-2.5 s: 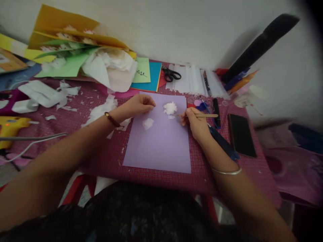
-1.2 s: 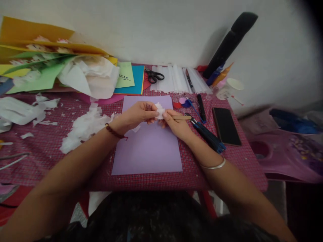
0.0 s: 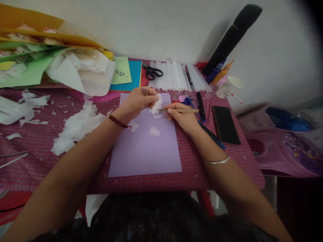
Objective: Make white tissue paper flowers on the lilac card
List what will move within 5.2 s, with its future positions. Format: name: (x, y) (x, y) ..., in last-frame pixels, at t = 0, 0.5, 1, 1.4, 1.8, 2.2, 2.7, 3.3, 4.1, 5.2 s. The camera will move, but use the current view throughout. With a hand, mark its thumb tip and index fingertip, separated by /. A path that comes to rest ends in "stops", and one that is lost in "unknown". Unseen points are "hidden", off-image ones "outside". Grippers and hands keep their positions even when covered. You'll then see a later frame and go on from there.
left hand: (161, 97)/(155, 98) (156, 100)/(151, 99) (160, 103)/(154, 102) (155, 116)/(156, 118) (155, 110)/(156, 112) (156, 107)/(152, 107) (156, 112)/(158, 114) (155, 110)/(155, 111) (152, 103)/(149, 104) (129, 122)/(134, 115)
right hand: (167, 108)/(166, 109) (164, 110)/(162, 116) (166, 108)/(164, 111) (167, 107)/(164, 108) (174, 100)/(170, 108) (163, 110)/(164, 116) (169, 106)/(169, 111) (166, 108)/(166, 112) (172, 102)/(167, 107) (167, 107)/(165, 112)

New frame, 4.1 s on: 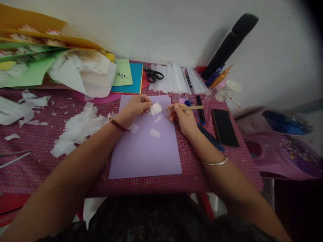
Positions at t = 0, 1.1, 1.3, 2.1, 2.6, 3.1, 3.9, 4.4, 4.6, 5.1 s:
thin wooden stick tool: (187, 108) (181, 111) (180, 111) (178, 112) (182, 110) (173, 115) (183, 110) (181, 111) (180, 114) (178, 115)
small white tissue square: (134, 128) (134, 128) (133, 129) (146, 104) (155, 109) (155, 109) (134, 111) stops
small white tissue square: (155, 133) (155, 133) (155, 133) (155, 133) (155, 133) (155, 133) (155, 134) (157, 120) (158, 110) (158, 114)
left hand: (153, 105)/(150, 106) (129, 123)/(134, 116) (129, 130)/(134, 125) (146, 106)/(145, 104) (152, 113)/(153, 110) (153, 112)/(153, 110) (152, 130)/(154, 127) (156, 126)/(154, 125) (157, 117)/(154, 115) (160, 121)/(165, 106)
right hand: (172, 104)/(167, 109) (167, 109)/(165, 114) (166, 109)/(165, 114) (164, 109)/(160, 111) (167, 107)/(164, 110) (162, 113)/(159, 117) (168, 107)/(166, 112) (167, 107)/(165, 113) (165, 110)/(161, 116) (162, 114)/(161, 120)

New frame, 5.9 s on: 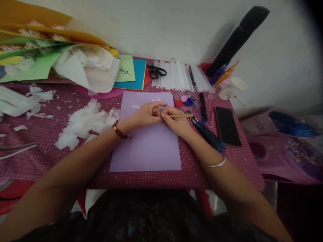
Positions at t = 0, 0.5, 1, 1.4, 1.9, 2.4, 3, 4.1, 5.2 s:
small white tissue square: (161, 112) (159, 113) (159, 113) (158, 113) (158, 113) (158, 113) (159, 113) (159, 113) (158, 106)
left hand: (162, 120)/(167, 108) (163, 120)/(166, 115) (163, 119)/(165, 117) (163, 120)/(165, 117) (161, 120)/(165, 116) (162, 120)/(164, 118) (162, 114)/(166, 107) (161, 108)/(162, 103) (157, 104)/(153, 105)
right hand: (161, 114)/(164, 120) (161, 115)/(163, 119) (161, 115)/(163, 120) (161, 116)/(162, 119) (161, 116)/(162, 119) (161, 116)/(162, 119) (165, 108)/(164, 113) (163, 111)/(165, 115) (167, 109)/(166, 110)

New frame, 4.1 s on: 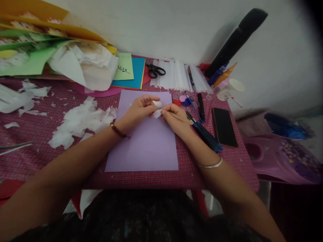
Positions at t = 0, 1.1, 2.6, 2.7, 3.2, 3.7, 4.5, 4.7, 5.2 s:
thin wooden stick tool: (179, 118) (182, 117) (184, 111) (182, 110) (182, 109) (181, 112) (174, 116) (188, 111) (178, 114)
small white tissue square: (157, 113) (156, 105) (154, 110) (154, 111) (158, 107) (157, 107) (155, 105) hidden hidden
left hand: (159, 108)/(160, 102) (155, 104)/(151, 105) (150, 113)/(150, 112) (151, 114)/(151, 114) (154, 112)/(153, 113) (152, 111)/(153, 112) (151, 106)/(150, 107) (139, 90)/(137, 94) (133, 90)/(130, 91)
right hand: (161, 110)/(163, 115) (166, 108)/(165, 110) (168, 109)/(165, 110) (167, 109)/(164, 110) (168, 105)/(166, 107) (167, 109)/(164, 111) (164, 111)/(161, 113) (171, 107)/(169, 110) (165, 111)/(161, 113)

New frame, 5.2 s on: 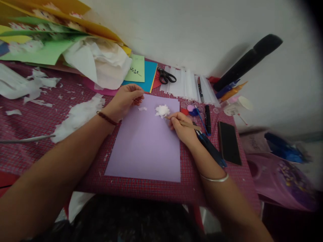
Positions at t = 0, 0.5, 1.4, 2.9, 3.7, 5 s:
thin wooden stick tool: (186, 124) (177, 124) (194, 120) (185, 123) stops
small white tissue square: (143, 109) (143, 109) (143, 109) (146, 106) (165, 110) (165, 109)
left hand: (144, 93)/(141, 94) (157, 113)/(161, 113) (162, 115)/(165, 116) (142, 105)/(143, 107) (157, 120)/(162, 116) (159, 112)/(164, 106)
right hand: (173, 118)/(169, 120) (168, 118)/(165, 119) (179, 114)/(177, 117) (171, 118)/(169, 120) (171, 116)/(169, 119) (172, 115)/(170, 116)

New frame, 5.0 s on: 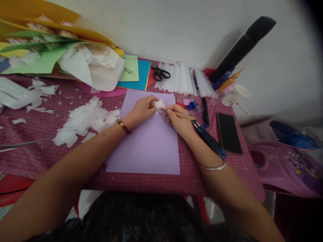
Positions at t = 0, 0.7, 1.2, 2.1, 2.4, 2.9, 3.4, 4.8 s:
thin wooden stick tool: (181, 115) (179, 117) (175, 118) (185, 117) (188, 116) (188, 116) (182, 116) (179, 129)
left hand: (155, 109)/(159, 103) (156, 108)/(159, 102) (155, 107)/(158, 101) (152, 108)/(155, 106) (151, 103)/(154, 99) (145, 98)/(147, 92) (126, 81)/(128, 87) (88, 157)/(93, 147)
right hand: (168, 110)/(166, 112) (164, 113)/(163, 115) (165, 114)/(162, 115) (171, 112)/(169, 114) (174, 110)/(172, 112) (175, 109)/(173, 112) (175, 111)/(173, 111) (167, 127)/(164, 128)

